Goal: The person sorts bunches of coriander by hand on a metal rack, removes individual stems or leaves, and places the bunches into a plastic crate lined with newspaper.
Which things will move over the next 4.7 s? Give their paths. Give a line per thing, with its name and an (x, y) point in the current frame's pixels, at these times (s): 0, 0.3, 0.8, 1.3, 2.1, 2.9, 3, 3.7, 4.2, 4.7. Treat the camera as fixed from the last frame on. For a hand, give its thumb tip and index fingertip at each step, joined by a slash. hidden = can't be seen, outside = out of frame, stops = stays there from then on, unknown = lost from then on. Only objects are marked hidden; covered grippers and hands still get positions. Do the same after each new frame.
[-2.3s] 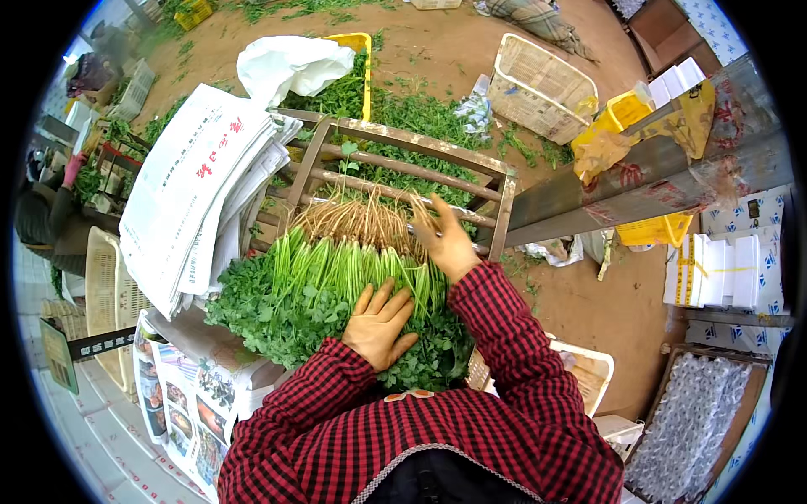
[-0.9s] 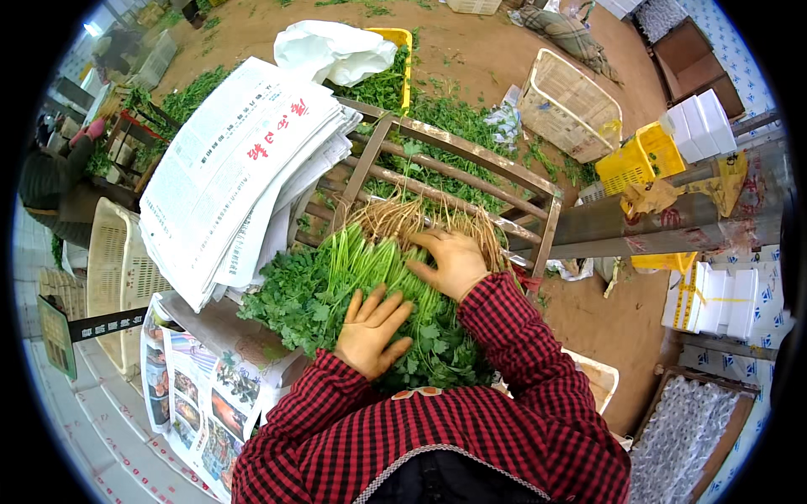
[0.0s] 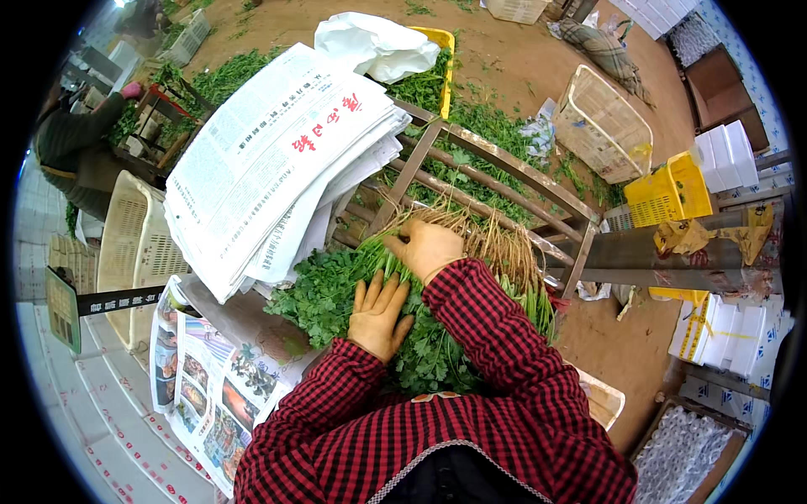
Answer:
large bunch of coriander: (410, 283) (413, 279) (407, 264) (420, 277) (408, 279) (455, 271) (459, 274) (432, 254) (416, 256) (411, 269)
single coriander stem: hidden hidden hidden hidden (381, 227) (382, 124) (408, 135) (465, 173) stops
left hand: (408, 318)/(404, 284) (416, 318)/(415, 283) (421, 304)/(420, 274) (402, 273)/(395, 247) (368, 235)/(370, 228) (394, 168)/(383, 112) (410, 163)/(403, 112) (356, 187)/(351, 167) (349, 184)/(345, 166) (358, 192)/(360, 177)
right hand: (390, 243)/(410, 238) (424, 228)/(424, 229) (412, 235)/(416, 232) (411, 256)/(410, 252) (401, 248)/(394, 220) (391, 248)/(392, 227) (391, 248)/(392, 227) (402, 218)/(405, 213) (429, 262)/(435, 240) (439, 264)/(442, 255)

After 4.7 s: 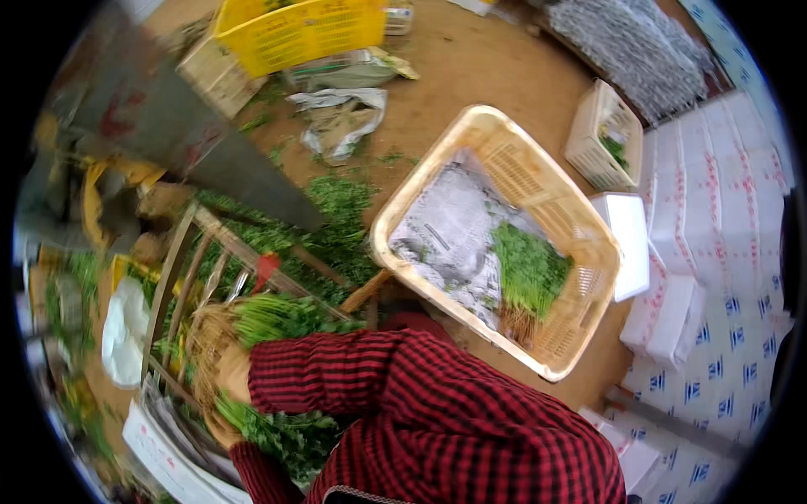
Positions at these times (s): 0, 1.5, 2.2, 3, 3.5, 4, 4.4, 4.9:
large bunch of coriander: (271, 372) (266, 370) (269, 380) (270, 378) (271, 380) (248, 391) (262, 378) (280, 367)
left hand: (212, 401)/(205, 392) (227, 372)/(217, 370) (229, 390)/(216, 389) (247, 421)/(222, 418) (270, 418)/(238, 415) (275, 432)/(248, 413) (278, 419)/(264, 413) (284, 403)/(276, 397)
right hand: (238, 385)/(238, 371) (244, 344)/(232, 331) (232, 335)/(212, 312) (286, 312)/(289, 271) (278, 352)/(282, 289) (282, 404)/(256, 324) (292, 383)/(279, 309) (297, 369)/(295, 303)

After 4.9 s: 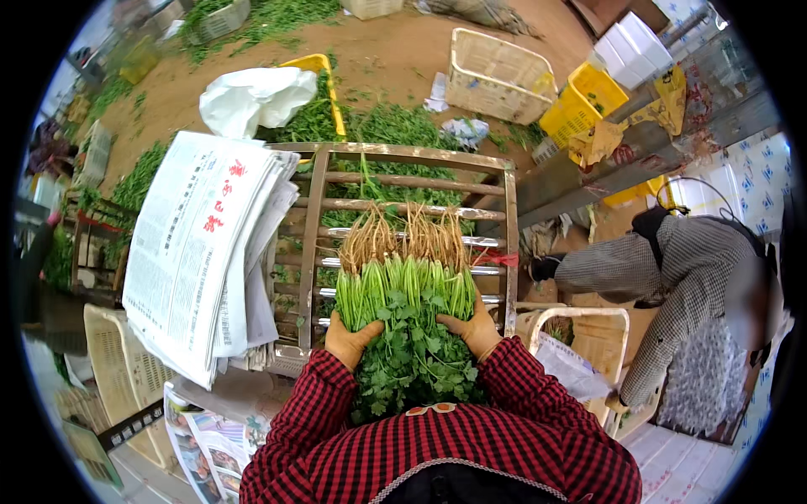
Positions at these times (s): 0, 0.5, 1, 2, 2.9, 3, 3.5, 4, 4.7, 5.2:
large bunch of coriander: (406, 300) (429, 311) (465, 324) (268, 455) (239, 445) (242, 443) (237, 436) (229, 460) (232, 440) (232, 440)
left hand: (379, 324)/(346, 306) (411, 357)/(373, 319) (439, 429)/(402, 383) (238, 479)/(224, 438) (260, 492)/(277, 483) (256, 487)/(267, 477) (241, 471)/(243, 463) (232, 494)/(225, 492) (220, 463)/(197, 452) (227, 479)/(198, 471)
right hand: (438, 320)/(468, 280) (474, 327)/(472, 296) (521, 320)/(515, 303) (314, 486)/(279, 478) (230, 424)/(212, 397) (232, 425)/(213, 392) (229, 428)/(209, 388) (228, 450)/(209, 435) (262, 457)/(247, 443) (256, 444)/(241, 433)

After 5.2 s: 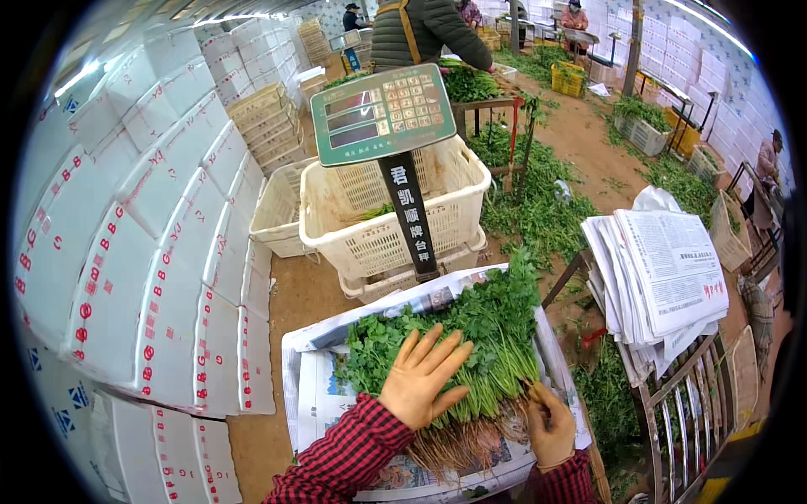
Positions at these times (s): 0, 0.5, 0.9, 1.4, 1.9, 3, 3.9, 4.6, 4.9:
left hand: (465, 389)/(469, 344) (516, 406)/(539, 370) (476, 353)/(497, 330) (639, 461)/(664, 452) (683, 427)/(693, 406) (679, 426)/(687, 408) (677, 420)/(684, 404) (684, 408)/(689, 394) (684, 407)/(689, 392)
right hand: (532, 410)/(539, 388) (541, 433)/(552, 410) (557, 477)/(576, 457) outside outside outside outside outside outside

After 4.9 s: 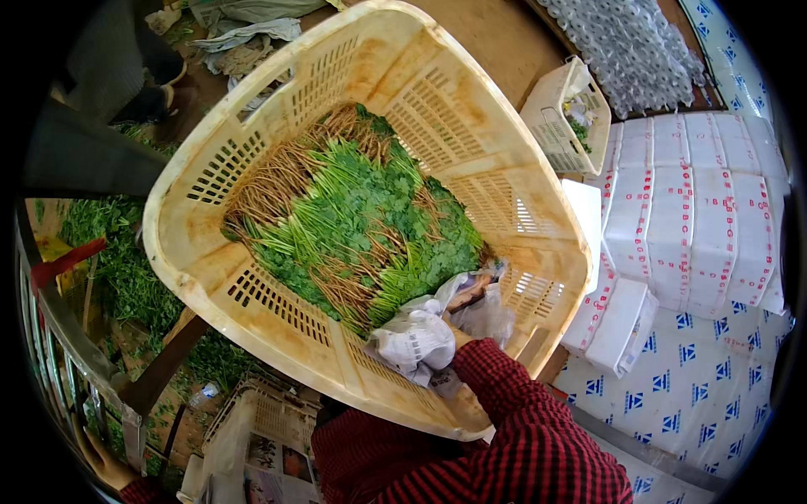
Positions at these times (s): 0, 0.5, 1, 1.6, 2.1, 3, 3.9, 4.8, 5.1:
damp newspaper sheet: (435, 328) (429, 333) (450, 323) (558, 417) (592, 370) (599, 245) (476, 8) hidden hidden
left hand: (83, 429)/(71, 413) (77, 420)/(67, 408) (72, 414)/(63, 397) (71, 398)/(59, 386) (392, 379)/(382, 352) (354, 387)/(328, 370) (337, 402)/(281, 405) (346, 387)/(298, 395) (364, 392)/(314, 398)
right hand: (424, 336)/(436, 310) (413, 352)/(420, 334) (428, 314)/(435, 305) (546, 391)/(550, 384) (556, 367)/(566, 350) (564, 255)/(565, 244) (434, 38)/(433, 32) (493, 226)/(474, 211) (403, 268)/(402, 236)

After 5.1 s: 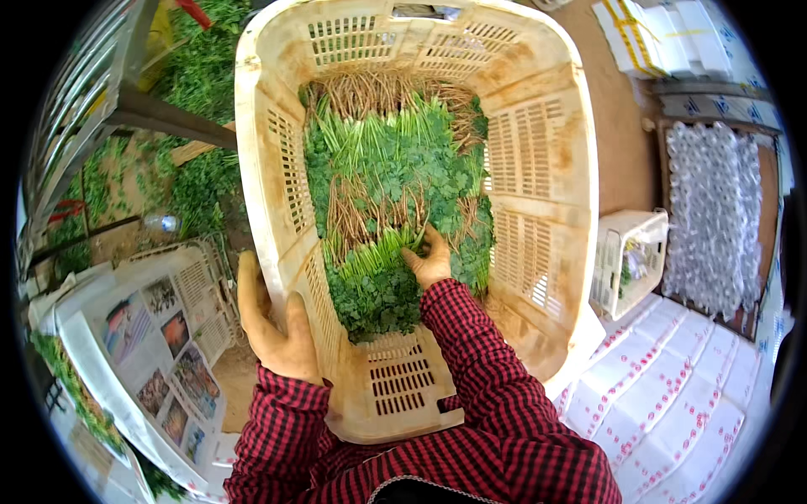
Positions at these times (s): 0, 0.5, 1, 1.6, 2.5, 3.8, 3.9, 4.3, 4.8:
small bunch of coriander: (375, 256) (371, 259) (368, 258) (364, 261) (350, 255) (383, 269) (384, 267) (392, 270) (403, 301)
left hand: (290, 292)/(244, 259) (290, 303)/(254, 261) (286, 301)/(252, 260) (292, 301)/(258, 260) (297, 301)/(261, 258) (343, 222)/(335, 222) (345, 225)/(349, 228) (361, 248)/(366, 253) (389, 201)/(391, 201)
right hand: (406, 248)/(426, 225) (400, 238)/(428, 219) (388, 242)/(415, 220) (371, 254)/(400, 224) (331, 232)/(367, 227) (390, 283)/(410, 275) (387, 269)/(406, 260) (384, 262)/(395, 252) (394, 300)/(402, 287)

